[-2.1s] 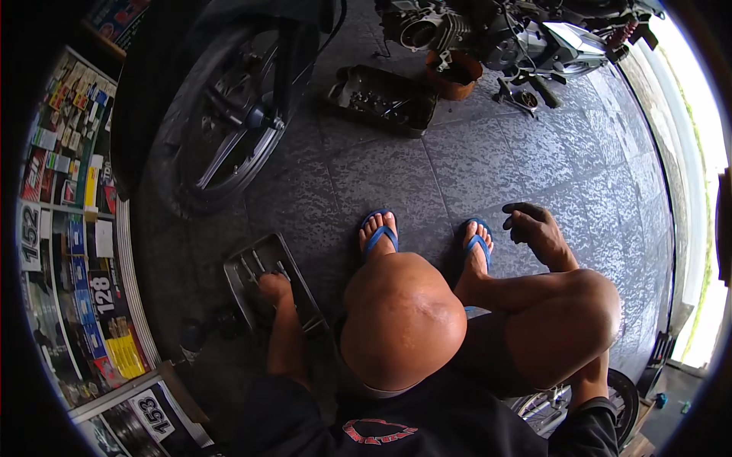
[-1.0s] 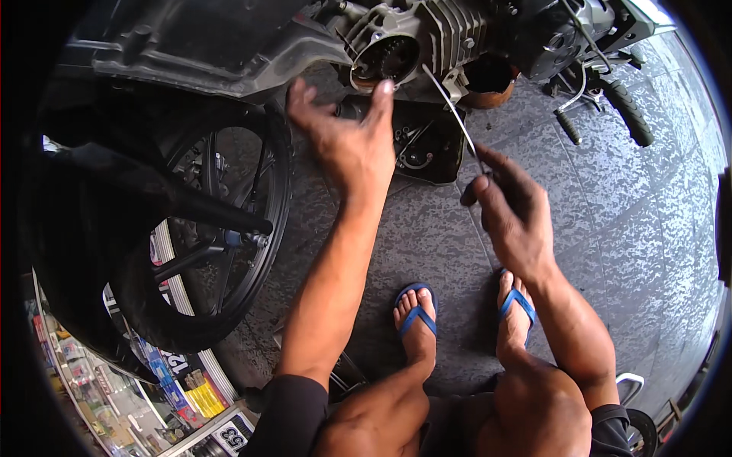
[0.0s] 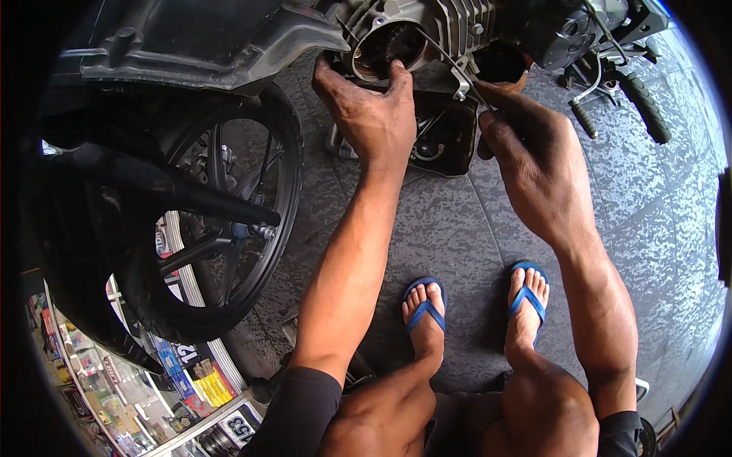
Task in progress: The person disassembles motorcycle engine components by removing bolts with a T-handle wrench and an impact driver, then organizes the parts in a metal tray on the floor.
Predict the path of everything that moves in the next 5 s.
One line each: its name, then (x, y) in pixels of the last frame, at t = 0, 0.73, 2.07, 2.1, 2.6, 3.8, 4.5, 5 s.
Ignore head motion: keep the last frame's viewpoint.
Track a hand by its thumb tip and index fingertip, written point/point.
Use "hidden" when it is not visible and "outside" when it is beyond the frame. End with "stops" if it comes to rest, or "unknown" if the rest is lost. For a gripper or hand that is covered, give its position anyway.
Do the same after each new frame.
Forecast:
yellow-handled screwdriver: (471, 85) (475, 76) (463, 156) (465, 166) (474, 181) hidden hidden hidden
dark toothed cam sprocket: (395, 47) (391, 47) (374, 107) (375, 118) (401, 144) hidden hidden hidden
left hand: (402, 68)/(328, 56) (377, 60)/(339, 41) (392, 107)/(379, 107) (391, 120)/(379, 121) (410, 142)/(398, 134) (349, 387)/(335, 384) (333, 354)/(322, 349) (314, 349)/(315, 353)
right hand: (495, 119)/(485, 95) (511, 112)/(498, 93) (492, 185)/(480, 163) (491, 195)/(480, 175) (496, 204)/(490, 190) (376, 363)/(386, 350) (343, 372)/(347, 352) (368, 325)/(377, 315)

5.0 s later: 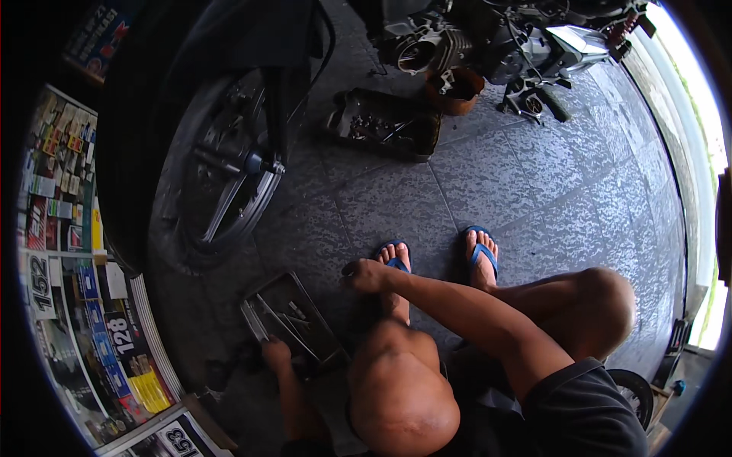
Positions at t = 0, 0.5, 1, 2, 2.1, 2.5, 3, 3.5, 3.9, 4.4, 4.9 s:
steel T-handle socket wrench: (288, 329) (295, 202) (477, 144) (469, 112) (468, 118) (494, 110) (498, 115) (499, 103) (454, 120) stops
left hand: (271, 335)/(270, 342) (297, 187)/(306, 196) (436, 103)/(445, 123) (460, 203)/(455, 189) (470, 199)/(459, 196) (484, 188)/(465, 201) (486, 178)/(478, 194) (474, 158)/(478, 167) (463, 148)/(463, 171) (452, 139)/(454, 159) (432, 104)/(440, 126)
right hand: (345, 282)/(349, 279) (414, 245)/(410, 217) (475, 190)/(460, 189) (462, 151)/(459, 151) (468, 162)/(473, 148) (581, 136)/(507, 121) (558, 127)/(514, 117) (458, 176)/(471, 166) (476, 200)/(467, 193) (440, 255)/(437, 248) (494, 219)/(487, 217)

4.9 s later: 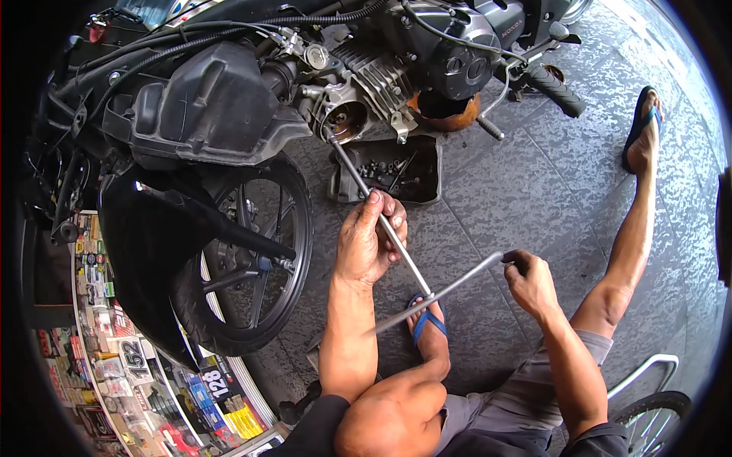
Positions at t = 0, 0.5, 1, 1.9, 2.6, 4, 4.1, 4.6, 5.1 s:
steel T-handle socket wrench: (382, 217) (384, 214) (392, 195) (326, 330) (353, 369) stops
left hand: (371, 190)/(389, 212) (355, 169)/(378, 188) (372, 164)/(390, 181) (325, 317)/(327, 329) (346, 355)/(344, 366) (338, 357)/(334, 362) stops
right hand: (513, 266)/(508, 261) (513, 289)/(510, 285) (521, 293)/(518, 289) (440, 217)/(441, 212) (450, 199)/(453, 193) (340, 138)/(339, 120) (335, 133)/(338, 116) (337, 130)/(342, 115) (346, 144)/(350, 131)

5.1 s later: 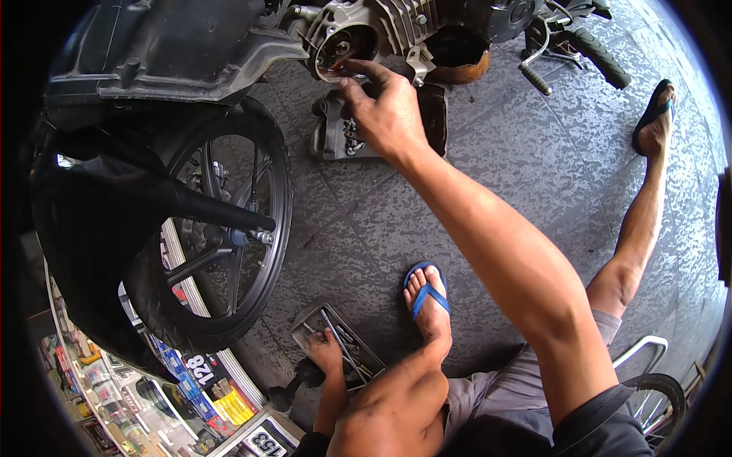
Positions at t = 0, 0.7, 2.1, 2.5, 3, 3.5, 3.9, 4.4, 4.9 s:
gray cast metal engine cover: hidden hidden hidden hidden (354, 333) (368, 321) (381, 324) (384, 362) (384, 362)
long-nose pliers: hidden hidden (342, 362) hidden hidden hidden hidden hidden (368, 352)
left hand: (327, 331)/(323, 336) (330, 335)/(323, 341) (360, 375)/(346, 375) (344, 400)/(339, 403) (332, 337)/(333, 326) (332, 334)/(339, 316) (357, 334)/(355, 326) (360, 358)/(360, 361) (361, 358)/(363, 355)
right hand: (345, 83)/(348, 69) (337, 73)/(345, 67) (410, 258)/(409, 245) (389, 292)/(390, 282) (336, 346)/(342, 346) (370, 341)/(363, 326) (359, 343)/(362, 331) (288, 423)/(278, 409) (491, 284)/(493, 276)

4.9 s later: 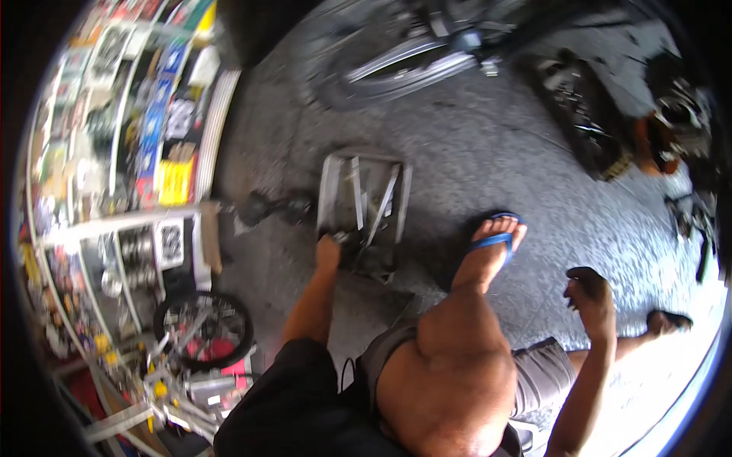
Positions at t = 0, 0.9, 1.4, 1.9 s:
long-nose pliers: (341, 240) (452, 235) (606, 163) (608, 102)
left hand: (332, 240)/(333, 238) (435, 236)/(430, 216) (620, 142)/(608, 135) (633, 106)/(624, 111)
right hand: (573, 281)/(570, 277) (488, 270)/(511, 227) (630, 184)/(603, 176) (638, 124)/(626, 121)

